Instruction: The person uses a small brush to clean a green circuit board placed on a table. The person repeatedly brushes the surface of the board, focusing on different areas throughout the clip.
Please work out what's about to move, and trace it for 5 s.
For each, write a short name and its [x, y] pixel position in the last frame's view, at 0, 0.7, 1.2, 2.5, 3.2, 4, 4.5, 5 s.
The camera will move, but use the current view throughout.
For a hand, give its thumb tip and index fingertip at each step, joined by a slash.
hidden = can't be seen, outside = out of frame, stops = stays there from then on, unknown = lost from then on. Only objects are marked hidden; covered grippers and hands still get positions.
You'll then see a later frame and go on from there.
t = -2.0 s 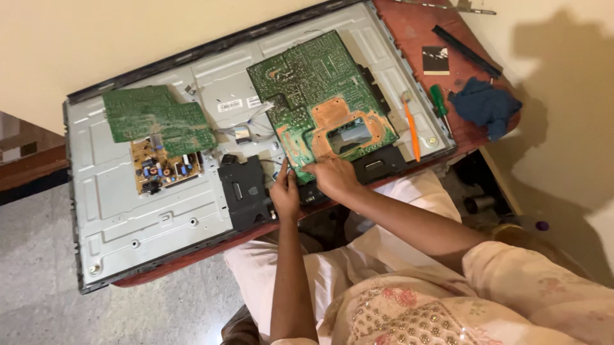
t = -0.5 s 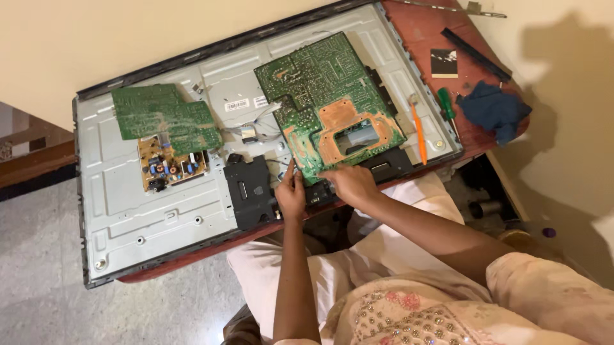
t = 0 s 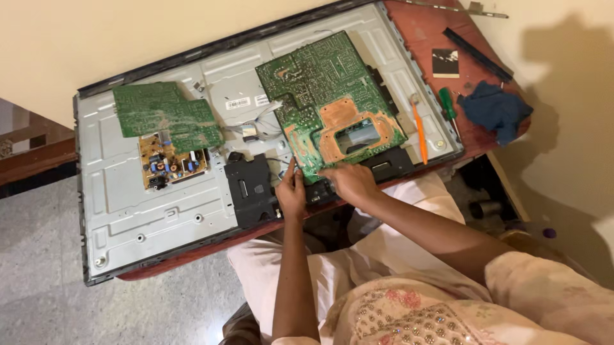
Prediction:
right hand: [330, 178]/[320, 174] [326, 175]/[311, 170] [334, 181]/[316, 175] [336, 181]/[317, 172] [338, 182]/[321, 175] [327, 157]/[317, 154] [337, 160]/[322, 157] [342, 169]/[331, 165]

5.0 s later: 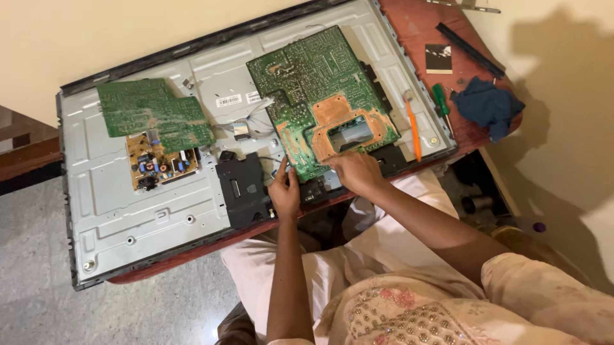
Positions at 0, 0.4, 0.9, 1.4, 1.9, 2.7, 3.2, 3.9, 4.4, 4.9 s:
right hand: [336, 167]/[325, 163] [331, 163]/[320, 160] [330, 158]/[318, 157] [332, 154]/[316, 150] [336, 172]/[326, 168] [330, 172]/[320, 166] [334, 177]/[318, 170] [336, 170]/[318, 163] [336, 167]/[319, 163] [334, 172]/[320, 165]

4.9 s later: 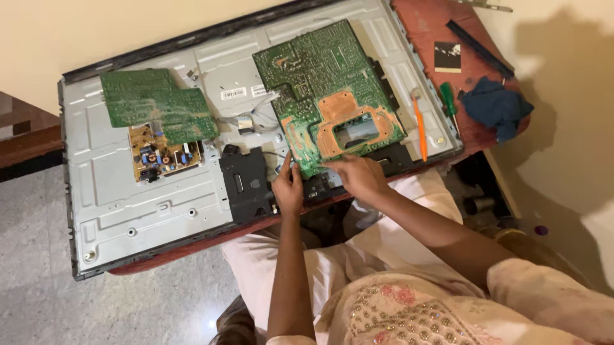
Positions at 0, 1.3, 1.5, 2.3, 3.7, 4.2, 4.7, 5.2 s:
orange toothbrush: [421, 125] [424, 122] [426, 125] [309, 180] [419, 108] [411, 120] stops
small metal scraper with red grip: hidden hidden hidden hidden hidden [393, 131] [327, 144] [337, 134]
left hand: [296, 164]/[287, 152] [289, 164]/[287, 154] [287, 166]/[282, 152] [284, 163]/[273, 148] [284, 165]/[283, 154] [292, 166]/[285, 155] stops
right hand: [338, 170]/[323, 163] [408, 135]/[420, 132] [419, 145]/[433, 130] [319, 184]/[313, 174] [412, 128]/[416, 114] [396, 134]/[392, 126] [333, 148]/[320, 123] [320, 144]/[317, 141]

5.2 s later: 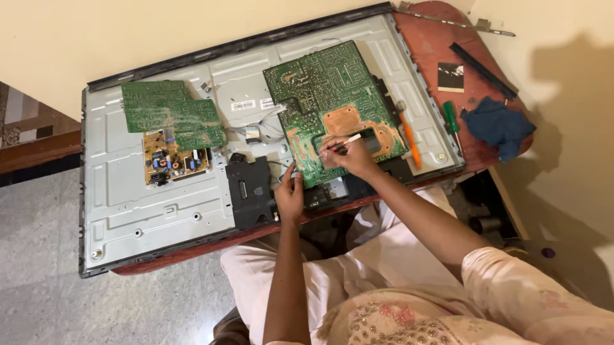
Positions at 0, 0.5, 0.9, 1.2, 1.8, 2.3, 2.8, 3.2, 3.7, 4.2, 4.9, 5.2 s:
small metal scraper with red grip: [342, 145] [341, 150] [343, 152] [342, 153] [343, 155] [341, 155] [340, 166] [335, 168] [336, 172] [331, 172] [330, 169] [331, 163]
right hand: [325, 153]/[322, 151] [327, 159]/[325, 157] [326, 160]/[326, 160] [326, 162]/[327, 162] [326, 163]/[326, 163] [326, 160]/[325, 161] [326, 172]/[325, 167] [324, 171]/[323, 168] [322, 170]/[321, 167] [320, 169]/[320, 166] [319, 168]/[319, 166] [320, 163]/[319, 162]

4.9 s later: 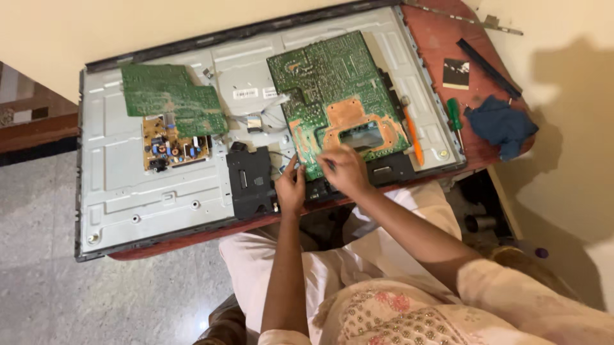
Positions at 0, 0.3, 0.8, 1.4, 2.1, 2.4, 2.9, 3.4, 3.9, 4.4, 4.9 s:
small metal scraper with red grip: [330, 164] [331, 158] [352, 163] hidden hidden hidden hidden hidden hidden hidden hidden
right hand: [319, 162]/[318, 161] [320, 158]/[319, 156] [351, 164]/[344, 160] [343, 174]/[327, 166] [341, 175]/[323, 164] [337, 173]/[321, 162] [343, 174]/[325, 166] [341, 177]/[324, 169] [337, 154]/[318, 146] [338, 162]/[320, 152] [338, 160]/[321, 153]

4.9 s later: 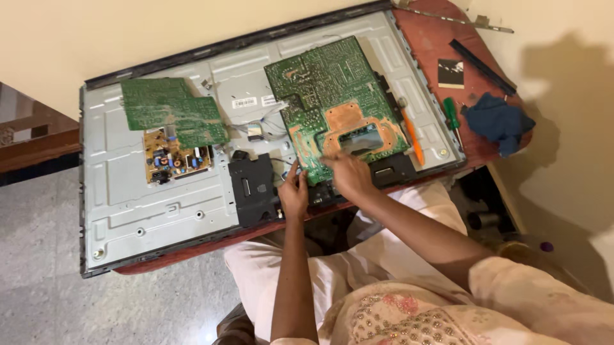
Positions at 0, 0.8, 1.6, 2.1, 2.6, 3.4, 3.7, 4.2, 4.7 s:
small metal scraper with red grip: hidden hidden hidden [337, 161] [324, 143] [335, 153] stops
right hand: [336, 163]/[318, 157] [334, 168]/[316, 159] [344, 181]/[325, 170] [339, 164]/[327, 155] [323, 151]/[316, 150] [320, 160]/[319, 154] [320, 160]/[321, 157] [323, 163]/[322, 160] [324, 163]/[324, 160]

